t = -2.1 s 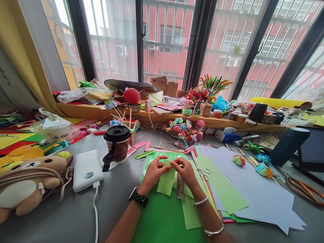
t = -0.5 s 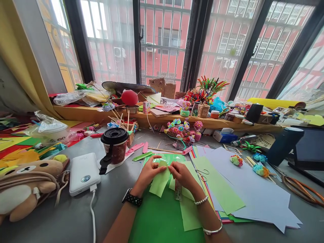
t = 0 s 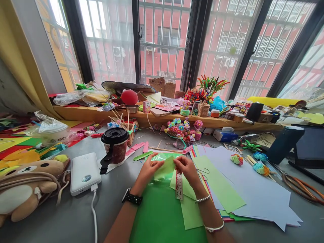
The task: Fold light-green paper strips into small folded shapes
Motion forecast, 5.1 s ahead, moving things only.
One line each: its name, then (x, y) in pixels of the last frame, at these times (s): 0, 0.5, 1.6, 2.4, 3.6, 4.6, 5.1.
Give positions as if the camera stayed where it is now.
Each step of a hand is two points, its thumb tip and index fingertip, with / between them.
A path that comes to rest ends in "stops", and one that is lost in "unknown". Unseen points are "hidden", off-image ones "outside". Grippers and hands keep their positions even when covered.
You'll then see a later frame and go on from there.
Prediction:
small light-green paper strip: (165, 168) (161, 156) (167, 154) (170, 156) (167, 154) (169, 155) (166, 157)
left hand: (165, 162)/(160, 154) (165, 163)/(165, 164) (166, 164)/(160, 154) (169, 169)/(163, 156) (169, 167)/(163, 157) (170, 169)/(163, 158) (170, 172)/(165, 160)
right hand: (174, 160)/(175, 164) (168, 165)/(169, 169) (170, 168)/(167, 167) (170, 166)/(171, 166) stops

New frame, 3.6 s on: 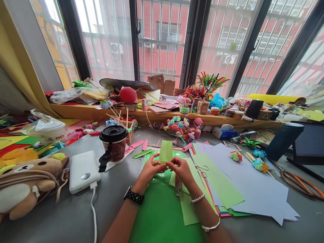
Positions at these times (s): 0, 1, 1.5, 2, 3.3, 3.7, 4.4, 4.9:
small light-green paper strip: (166, 152) (169, 153) (166, 155) (161, 157) (161, 156) (161, 157) (166, 169) (167, 171)
left hand: (168, 164)/(162, 155) (169, 166)/(162, 155) (170, 169)/(164, 158) (169, 166)/(165, 160) (168, 165)/(165, 159) (169, 168)/(167, 160) (166, 161)/(168, 162) (166, 161)/(167, 165)
right hand: (168, 162)/(168, 166) (169, 159)/(169, 166) (169, 161)/(169, 166) (170, 160)/(170, 166) (168, 162)/(170, 167) (171, 158)/(171, 166) (170, 160)/(170, 158) (171, 160)/(170, 155)

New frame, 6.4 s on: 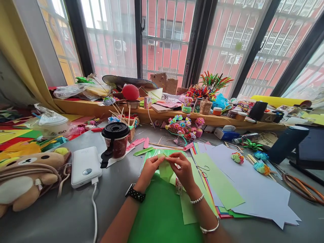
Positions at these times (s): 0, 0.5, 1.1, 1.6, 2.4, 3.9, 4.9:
small light-green paper strip: (166, 169) (168, 175) (167, 173) (167, 175) (165, 174) (166, 152) (163, 153)
left hand: (166, 157)/(167, 162) (171, 162)/(171, 167) (171, 164)/(172, 167) (172, 166)/(171, 169) (170, 164)/(170, 166) (166, 158)/(166, 160) (166, 160)/(158, 149)
right hand: (171, 162)/(165, 159) (171, 159)/(170, 162) (172, 159)/(171, 162) (171, 160)/(172, 164) (172, 161)/(173, 167) (172, 158)/(175, 163) (171, 163)/(167, 162)

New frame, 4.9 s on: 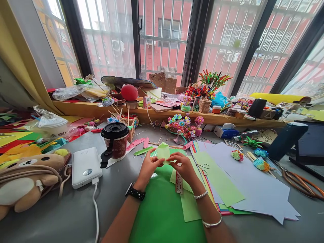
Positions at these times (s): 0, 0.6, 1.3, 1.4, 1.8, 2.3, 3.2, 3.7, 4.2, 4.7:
left hand: (166, 159)/(157, 148) (167, 160)/(158, 147) (169, 161)/(162, 150) (169, 162)/(162, 150) (168, 161)/(162, 150) (169, 163)/(163, 153) stops
right hand: (171, 162)/(167, 161) (170, 161)/(170, 162) (170, 159)/(171, 161) (170, 160)/(171, 162) (170, 159)/(172, 152) (169, 160)/(171, 163) (165, 163)/(166, 167) (166, 165)/(167, 169) (167, 161)/(170, 166) (172, 154)/(171, 164)

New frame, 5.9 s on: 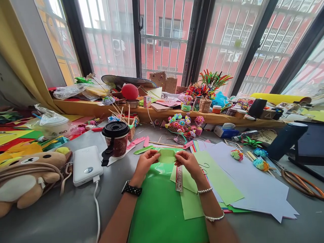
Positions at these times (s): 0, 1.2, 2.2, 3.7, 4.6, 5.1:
left hand: (161, 155)/(159, 154) (163, 157)/(166, 153) (165, 158)/(165, 156) stops
right hand: (175, 155)/(176, 157) (175, 157)/(172, 153) (173, 159)/(169, 155) (172, 158)/(170, 157) (172, 158)/(170, 156) (173, 156)/(172, 154)

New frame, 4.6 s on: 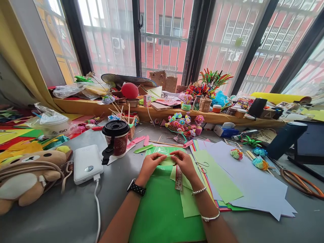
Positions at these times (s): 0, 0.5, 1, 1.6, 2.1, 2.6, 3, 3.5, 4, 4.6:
small light-green paper strip: (168, 161) (168, 158) (168, 158) (168, 164) (167, 166) (167, 167) (163, 156) (166, 157) (167, 157) (168, 156)
left hand: (167, 156)/(167, 157) (165, 155)/(166, 155) (164, 154)/(165, 156) (167, 158)/(168, 160) (169, 160)/(168, 163) (168, 161)/(168, 163) (163, 153)/(161, 153) (163, 153)/(161, 150) (165, 156)/(164, 156) (165, 157)/(167, 154)
right hand: (172, 157)/(170, 155) (173, 155)/(172, 153) (173, 154)/(173, 156) (171, 156)/(170, 158) (170, 157)/(170, 160) (174, 153)/(172, 159) (168, 160)/(168, 163) (172, 156)/(172, 157) (173, 155)/(172, 156) (173, 155)/(171, 154)

